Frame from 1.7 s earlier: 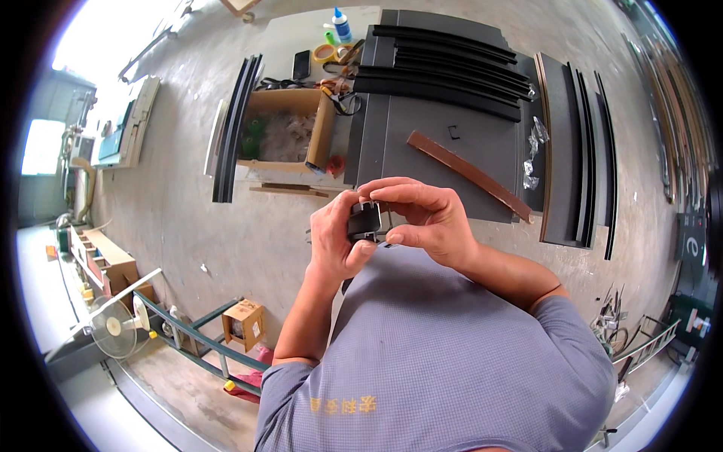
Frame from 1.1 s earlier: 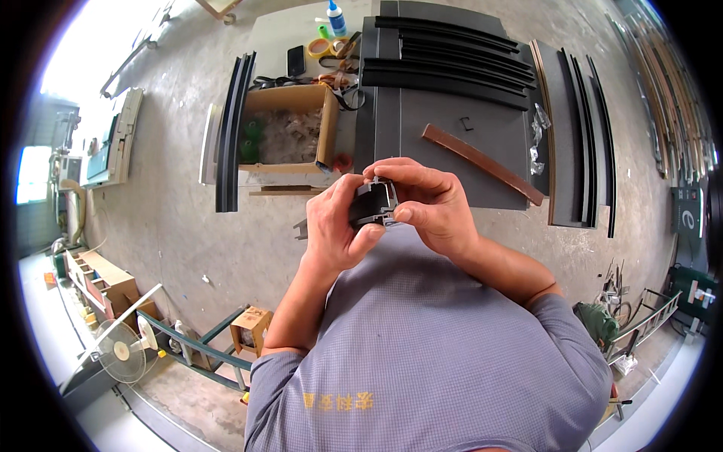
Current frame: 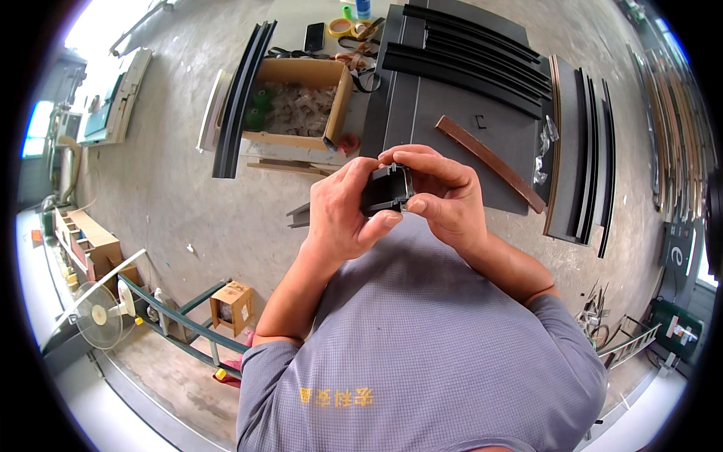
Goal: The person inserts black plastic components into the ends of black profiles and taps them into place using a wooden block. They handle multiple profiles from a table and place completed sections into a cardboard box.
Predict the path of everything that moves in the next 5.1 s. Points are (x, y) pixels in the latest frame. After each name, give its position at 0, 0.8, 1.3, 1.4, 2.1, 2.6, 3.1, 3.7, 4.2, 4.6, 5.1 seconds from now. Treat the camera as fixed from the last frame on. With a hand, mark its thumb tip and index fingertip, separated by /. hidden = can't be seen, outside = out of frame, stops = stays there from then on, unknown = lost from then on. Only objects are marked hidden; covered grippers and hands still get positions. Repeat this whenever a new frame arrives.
black channel profile: (372, 193) (372, 194) (372, 189) (369, 187) (345, 180) (356, 175) (355, 173) (307, 213) stops
brown wooden block: (495, 162) (495, 162) (495, 162) (495, 162) (491, 155) (480, 156) (438, 159) (428, 163) (490, 136) (429, 166) (421, 153)
black plastic end cap: (407, 185) (408, 185) (399, 184) (395, 181) (364, 177) (379, 171) (376, 165) (398, 181) (391, 164) (392, 166) (393, 169)
left hand: (411, 215)/(380, 168) (412, 217)/(381, 169) (410, 211)/(378, 171) (407, 203)/(375, 175) (369, 182)/(347, 183) (385, 177)/(361, 176) (391, 179)/(359, 170) (381, 186)/(374, 165) (377, 181)/(370, 160) (383, 179)/(373, 160) (383, 175)/(377, 157)
right hand: (408, 212)/(395, 153) (404, 212)/(392, 159) (398, 209)/(386, 159) (393, 209)/(381, 161) (500, 173)/(508, 151) (463, 194)/(474, 178) (466, 187)/(472, 176) (461, 183)/(470, 175) (460, 190)/(467, 181) (463, 187)/(468, 172) (454, 182)/(459, 166)

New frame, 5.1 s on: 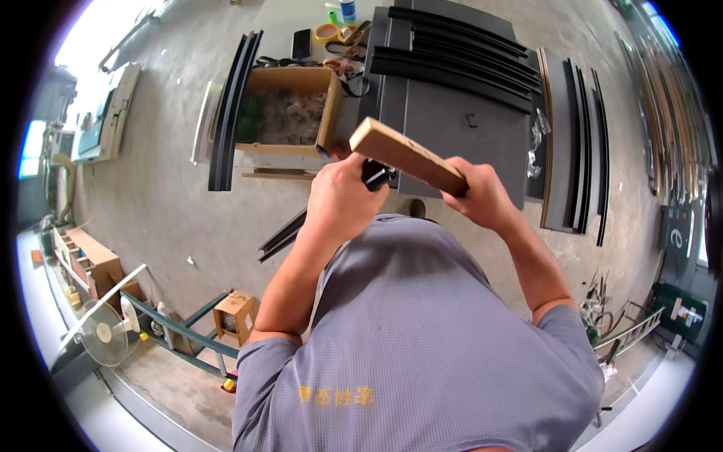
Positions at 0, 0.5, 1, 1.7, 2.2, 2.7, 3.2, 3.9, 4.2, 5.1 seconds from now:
black channel profile: (303, 221) (237, 210) (302, 186) (323, 201) (334, 206) (351, 201) (367, 197) (365, 196) (366, 195) (334, 185)
brown wooden block: (412, 158) (474, 132) (503, 105) (477, 166) (483, 172) (483, 172) (483, 172) (483, 172) (483, 172) (465, 166)
black plastic end cap: (471, 121) (471, 121) (471, 121) (471, 121) (474, 120) (411, 169) (390, 191) (382, 190) (381, 192) (336, 178)
left hand: (377, 181)/(370, 163) (83, 281)/(90, 279) (125, 237)/(128, 232) (342, 212)/(327, 203) (347, 218)/(333, 164) (384, 215)/(354, 167) (394, 213)/(371, 175) (391, 211)/(370, 176) (384, 207)/(369, 178) (327, 184)/(338, 193)
right hand: (447, 183)/(451, 167) (448, 185)/(448, 144) (444, 185)/(439, 147) (449, 175)/(449, 151) (474, 132)/(471, 115) (414, 184)/(406, 149) (396, 212)/(388, 168) (393, 208)/(384, 169) (394, 207)/(383, 168) (479, 178)/(478, 150)

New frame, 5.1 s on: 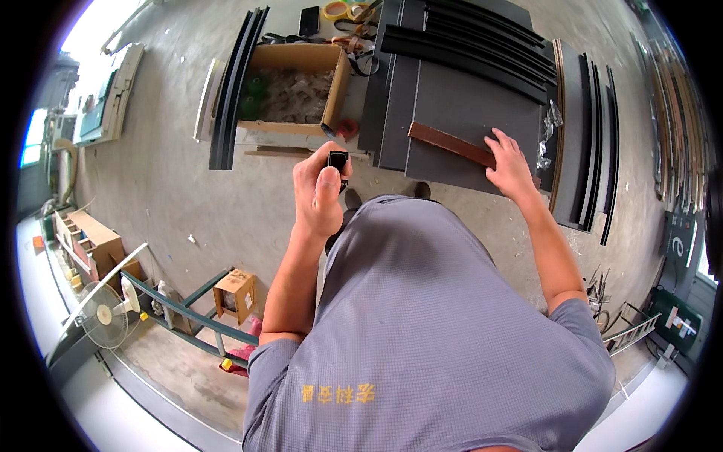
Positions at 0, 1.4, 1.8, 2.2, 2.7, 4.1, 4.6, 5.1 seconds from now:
black channel profile: (338, 167) (304, 207) (301, 211) (300, 215) (303, 214) (257, 82) stops
brown wooden block: (474, 153) (502, 105) (432, 145) (539, 116) (456, 112) (532, 170) (514, 178) (489, 167)
black plastic end cap: (340, 160) (382, 150) (382, 159) (380, 149) (384, 152) hidden hidden hidden
left hand: (331, 167)/(342, 176) (379, 169)/(367, 145) (380, 166)/(366, 150) (380, 166)/(368, 151) (386, 168)/(375, 151) (257, 112)/(242, 94) (260, 114)/(252, 102) (257, 116)/(250, 105)
right hand: (488, 165)/(488, 137) (474, 162)/(482, 154) (470, 171)/(474, 157) (473, 175)/(481, 162) (451, 177)/(454, 147) (513, 177)/(519, 169) (495, 191)/(503, 181) (486, 194)/(498, 178)

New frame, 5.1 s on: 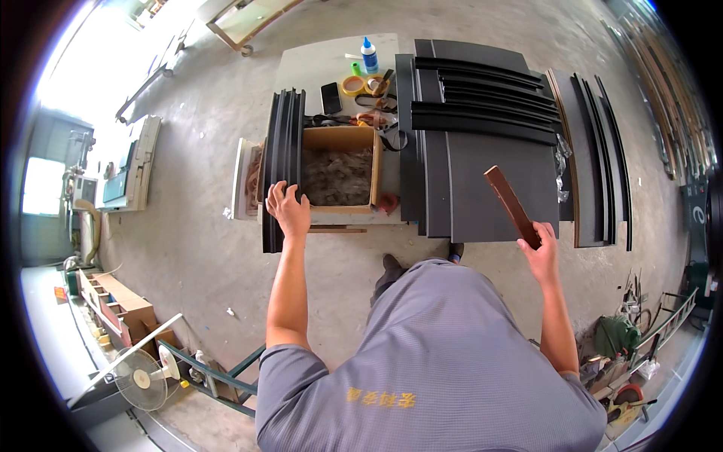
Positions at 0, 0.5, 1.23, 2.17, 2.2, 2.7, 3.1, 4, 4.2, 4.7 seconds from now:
black channel profile: (480, 68) (480, 68) (480, 68) (457, 54) (448, 52) (309, 162) stops
left hand: (302, 197)/(294, 187) (330, 180)/(321, 162) (408, 127)/(395, 116) (417, 79)/(408, 64) (411, 81)/(401, 66) (318, 216)/(300, 211) (323, 190)/(301, 177) (397, 134)/(385, 124) stops
right hand: (522, 242)/(530, 226) (528, 234)/(529, 213) (547, 163)/(558, 145) (522, 239)/(529, 210) (523, 238)/(530, 209) (490, 223)/(491, 193) (480, 230)/(479, 198) (505, 235)/(509, 211) (542, 213)/(548, 193) (540, 144)/(545, 131)

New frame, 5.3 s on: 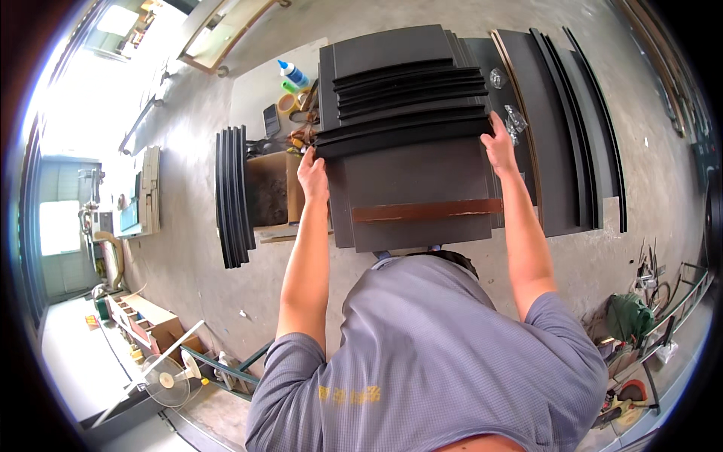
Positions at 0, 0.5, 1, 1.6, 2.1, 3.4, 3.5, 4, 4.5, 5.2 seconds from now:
small clear plastic bag: hidden hidden hidden hidden hidden (397, 176) (401, 178) (379, 170) (396, 164) (411, 160)
left hand: (321, 156)/(311, 145) (333, 152)/(321, 140) (313, 159)/(306, 152) (312, 190)/(310, 187) (269, 188)/(269, 189) (393, 165)/(396, 166) (392, 167)/(393, 168) (380, 150)/(382, 162) (391, 138)/(394, 144) (405, 162)/(406, 161)
right hand: (483, 133)/(492, 113) (499, 125)/(502, 115) (508, 125)/(516, 115) (445, 224)/(436, 200) (431, 216)/(425, 198) (401, 176)/(405, 177) (400, 176)/(402, 179) (379, 180)/(387, 183) (406, 163)/(402, 163) (429, 160)/(416, 163)

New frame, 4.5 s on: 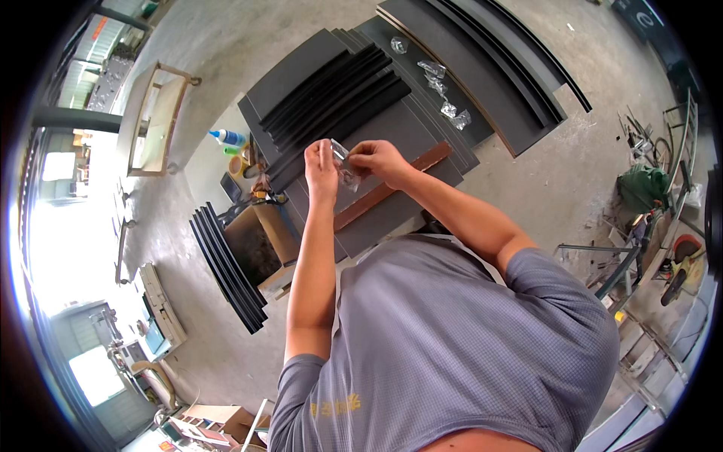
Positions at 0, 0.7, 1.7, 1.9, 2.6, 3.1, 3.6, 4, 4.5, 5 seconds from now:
black channel profile: (341, 130) (341, 130) (341, 130) (341, 130) (335, 137) (336, 150) (260, 228) (262, 264) (284, 276) (309, 270)
small clear plastic bag: (345, 165) (356, 154) (366, 141) (344, 144) (414, 94) (435, 83) stops
black plastic end cap: hidden hidden hidden (377, 146) hidden hidden (379, 153) (375, 150) (330, 176) (283, 272)
black plastic end cap: hidden hidden hidden (381, 150) hidden hidden hidden hidden hidden (310, 208)
left hand: (327, 145)/(333, 149) (350, 158)/(351, 157) (348, 157)/(339, 142) (328, 152)/(316, 138) (348, 149)/(335, 133) (330, 168)/(317, 155) (294, 257)/(275, 240) (286, 276)/(265, 256) (296, 280)/(262, 266) (312, 280)/(288, 260)
right hand: (349, 158)/(347, 161) (369, 145)/(360, 154) (363, 156)/(358, 153) (378, 145)/(370, 143) (423, 99)/(422, 105) (421, 118)/(415, 111) (379, 140)/(380, 136) (382, 148)/(370, 145) (328, 179)/(319, 172) (292, 279)/(271, 260)

